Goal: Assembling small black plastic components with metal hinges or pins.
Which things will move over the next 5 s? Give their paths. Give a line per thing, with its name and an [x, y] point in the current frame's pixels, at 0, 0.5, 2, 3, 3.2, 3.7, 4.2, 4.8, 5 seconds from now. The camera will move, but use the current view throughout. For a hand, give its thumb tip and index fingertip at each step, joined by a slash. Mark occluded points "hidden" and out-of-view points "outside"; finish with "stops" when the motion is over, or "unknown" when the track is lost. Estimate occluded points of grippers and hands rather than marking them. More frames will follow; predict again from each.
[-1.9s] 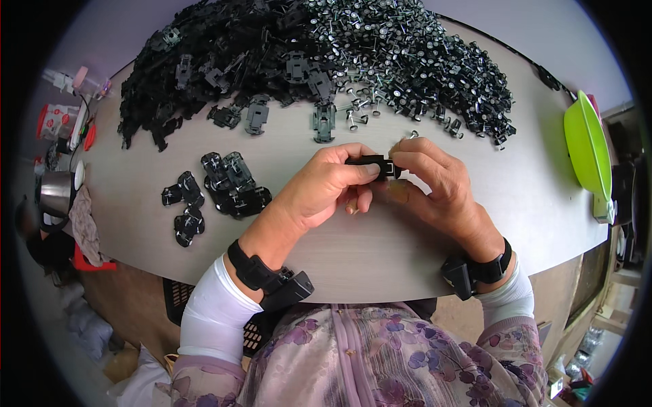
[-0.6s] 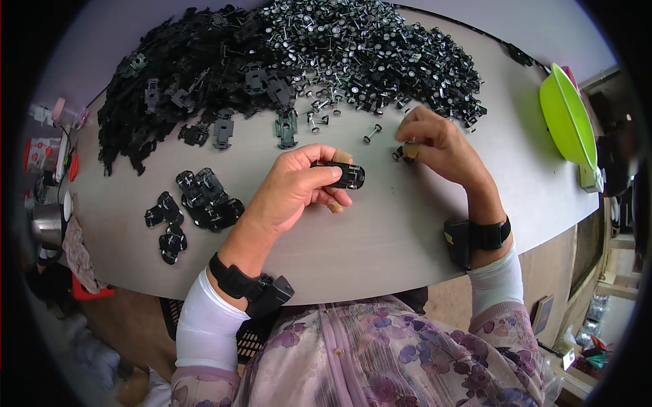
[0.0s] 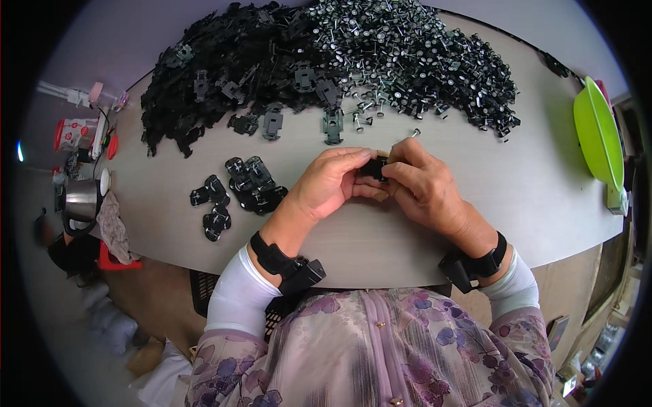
black plastic chassis plate: [243, 124] [243, 124] [243, 124] [347, 155] [385, 164] [380, 159] [380, 167] [381, 152] [381, 152]
bunch of assembled black chassis: [238, 193] [238, 193] [197, 218] stops
metal axle with wheels: [414, 134] [414, 134] hidden [414, 144] [403, 155] [390, 159] [391, 156] stops
left hand: [364, 146]/[386, 156] [367, 155]/[374, 171] [237, 201]/[220, 178] [349, 145]/[346, 129] [386, 155]/[382, 142] [381, 153]/[384, 156] [384, 158]/[389, 163] [381, 148]/[386, 152] [382, 149]/[386, 151]
right hand: [398, 177]/[392, 169] [386, 175]/[387, 170] [410, 154]/[411, 145] [414, 153]/[412, 137] [406, 163]/[403, 143] [400, 172]/[397, 159] [394, 179]/[394, 170] [434, 149]/[429, 143] [436, 167]/[428, 160]

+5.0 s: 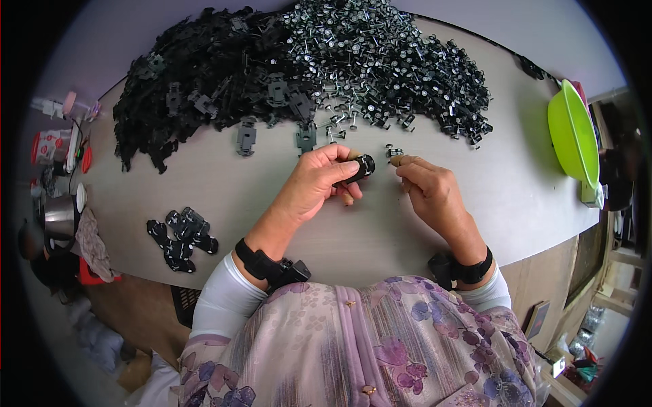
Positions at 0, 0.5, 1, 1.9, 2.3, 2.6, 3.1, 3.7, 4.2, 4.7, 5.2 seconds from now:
black plastic chassis plate: [357, 169] [354, 168] [361, 175] [248, 212] [234, 204] stops
black plastic chassis plate: [306, 137] [306, 137] [306, 137] [306, 137] [306, 137] [309, 138] [343, 168] [346, 171] [348, 185] [354, 190] [353, 180]
metal axle with wheels: hidden hidden hidden hidden hidden hidden hidden [385, 179] [360, 183] [365, 190] [363, 179]
small black gearbox with wheels: [394, 155] [388, 161] [367, 174] hidden hidden hidden hidden hidden hidden hidden hidden
left hand: [357, 162]/[361, 163] [338, 143]/[366, 160] [352, 168]/[362, 172] [248, 212]/[234, 215] [298, 152]/[282, 144] [305, 144]/[294, 142] [344, 174]/[346, 164] [344, 174]/[344, 167] [349, 181]/[351, 178] [351, 183]/[355, 184] [349, 177]/[356, 173]
right hand: [410, 176]/[402, 170] [400, 172]/[396, 165] [377, 187]/[377, 179] [391, 139]/[385, 129] [347, 146]/[341, 143] [383, 154]/[378, 149] [369, 171]/[385, 153] [395, 180]/[390, 167] [368, 196]/[365, 187] [394, 161]/[397, 153] [411, 144]/[404, 136]

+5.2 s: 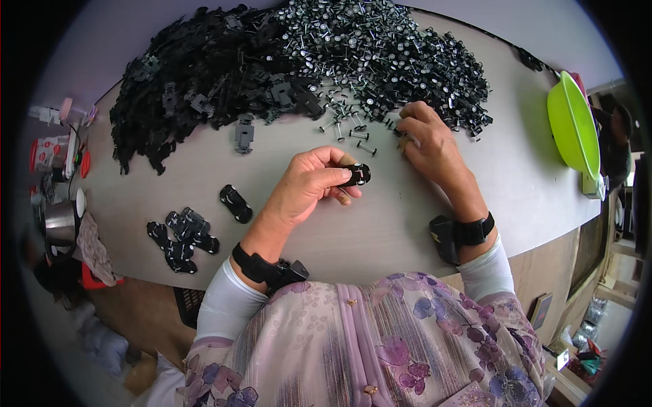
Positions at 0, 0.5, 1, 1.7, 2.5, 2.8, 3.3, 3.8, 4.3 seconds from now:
black plastic chassis plate: [352, 175] [353, 177] [347, 172] [352, 183] [281, 205] [223, 199] stops
black plastic chassis plate: [243, 134] [243, 134] [243, 134] [243, 134] [243, 134] [243, 134] [279, 143] [327, 159] [344, 177]
metal axle with wheels: hidden hidden hidden hidden hidden hidden hidden [374, 171] [360, 175]
small black gearbox with wheels: [397, 129] [404, 150] [360, 170] hidden hidden hidden hidden hidden hidden
left hand: [348, 172]/[355, 167] [349, 168]/[354, 166] [333, 144]/[359, 160] [345, 168]/[348, 183] [294, 202]/[280, 206] [230, 184]/[209, 181] [283, 152]/[280, 137] [335, 164]/[333, 139] [342, 166]/[347, 167]
right hand: [410, 137]/[403, 129] [413, 145]/[411, 136] [375, 177]/[370, 170] [363, 188]/[359, 180] [376, 167]/[365, 149] [369, 148]/[362, 140] [386, 163]/[383, 152] [384, 169]/[383, 163] [366, 187]/[361, 173]

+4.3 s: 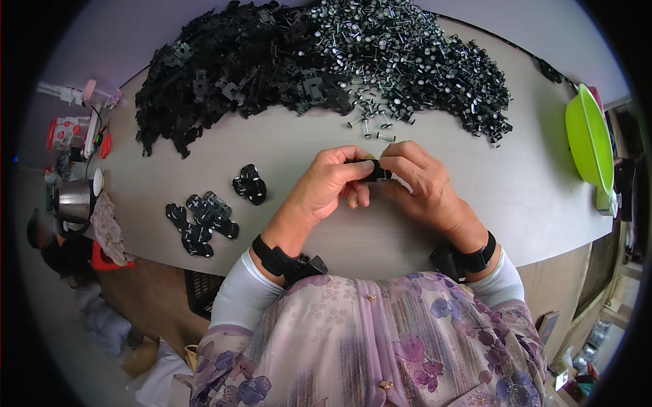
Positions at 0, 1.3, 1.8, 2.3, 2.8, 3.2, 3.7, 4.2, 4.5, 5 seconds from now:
black plastic chassis plate: [371, 171] [374, 174] [376, 174] [380, 176] [376, 171] [375, 177] [290, 197] hidden hidden hidden
black plastic chassis plate: hidden hidden hidden hidden hidden hidden hidden [332, 83] [334, 92] [349, 154]
metal axle with wheels: [386, 137] [386, 137] [386, 137] [386, 137] [386, 137] [386, 137] [386, 137] [368, 168] [372, 168] [379, 169]
small black gearbox with wheels: hidden [396, 137] [396, 137] [388, 154] [380, 171] [378, 175] hidden hidden hidden hidden
small black gearbox with wheels: hidden [416, 122] [393, 143] stops
left hand: [368, 161]/[373, 163] [372, 164]/[379, 165] [372, 165]/[379, 164] [367, 154]/[384, 165] [366, 156]/[376, 168] [367, 163]/[373, 177] [294, 202]/[279, 200] [327, 107]/[334, 90] [330, 114]/[329, 110] [348, 159]/[347, 147]
right hand: [391, 184]/[387, 169] [429, 133]/[423, 123] [435, 135]/[430, 125] [415, 163]/[411, 157] [399, 179]/[392, 172] [392, 186]/[391, 184] [393, 163]/[388, 154] [380, 181]/[380, 176] [390, 186]/[388, 178] [389, 186]/[390, 180]

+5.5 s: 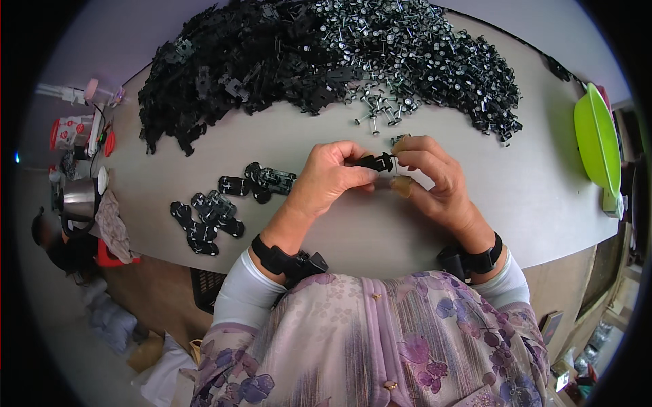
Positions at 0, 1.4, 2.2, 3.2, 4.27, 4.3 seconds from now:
black plastic chassis plate: [373, 163] [375, 172] [377, 170] [274, 195] [275, 175] [275, 175]
small black gearbox with wheels: [399, 140] [409, 149] [380, 168] hidden hidden hidden
left hand: [373, 173]/[376, 154] [372, 158]/[377, 161] [368, 153]/[379, 165] [279, 194]/[264, 196] [364, 146]/[372, 146] [368, 150]/[373, 150]
right hand: [396, 182]/[398, 161] [417, 155]/[414, 144] [388, 180]/[388, 173] [410, 118]/[400, 101] [411, 151]/[405, 136] [411, 153]/[406, 138]

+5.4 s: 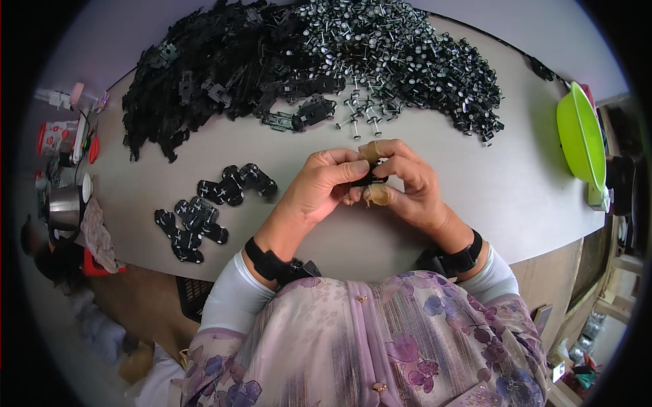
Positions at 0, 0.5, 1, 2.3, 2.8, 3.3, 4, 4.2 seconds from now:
black plastic chassis plate: [369, 175] [365, 171] [367, 171] [374, 174] [369, 179] [353, 192] hidden hidden
metal axle with wheels: hidden hidden [409, 140] [409, 140] [409, 140] [409, 140] [402, 153] [403, 152]
small black gearbox with wheels: hidden [404, 122] [415, 137] [385, 172] [372, 177] hidden hidden hidden
left hand: [362, 161]/[364, 167] [363, 162]/[365, 164] [363, 159]/[367, 168] [360, 158]/[381, 169] [363, 161]/[374, 176] [356, 200]/[349, 197] [273, 189]/[256, 156] [211, 199]/[193, 180]
right hand: [374, 186]/[381, 180] [420, 138]/[408, 125] [422, 140]/[415, 130] [395, 183]/[394, 176] [374, 190]/[382, 184] [370, 208]/[361, 192] [405, 160]/[406, 150] [407, 159]/[408, 148]

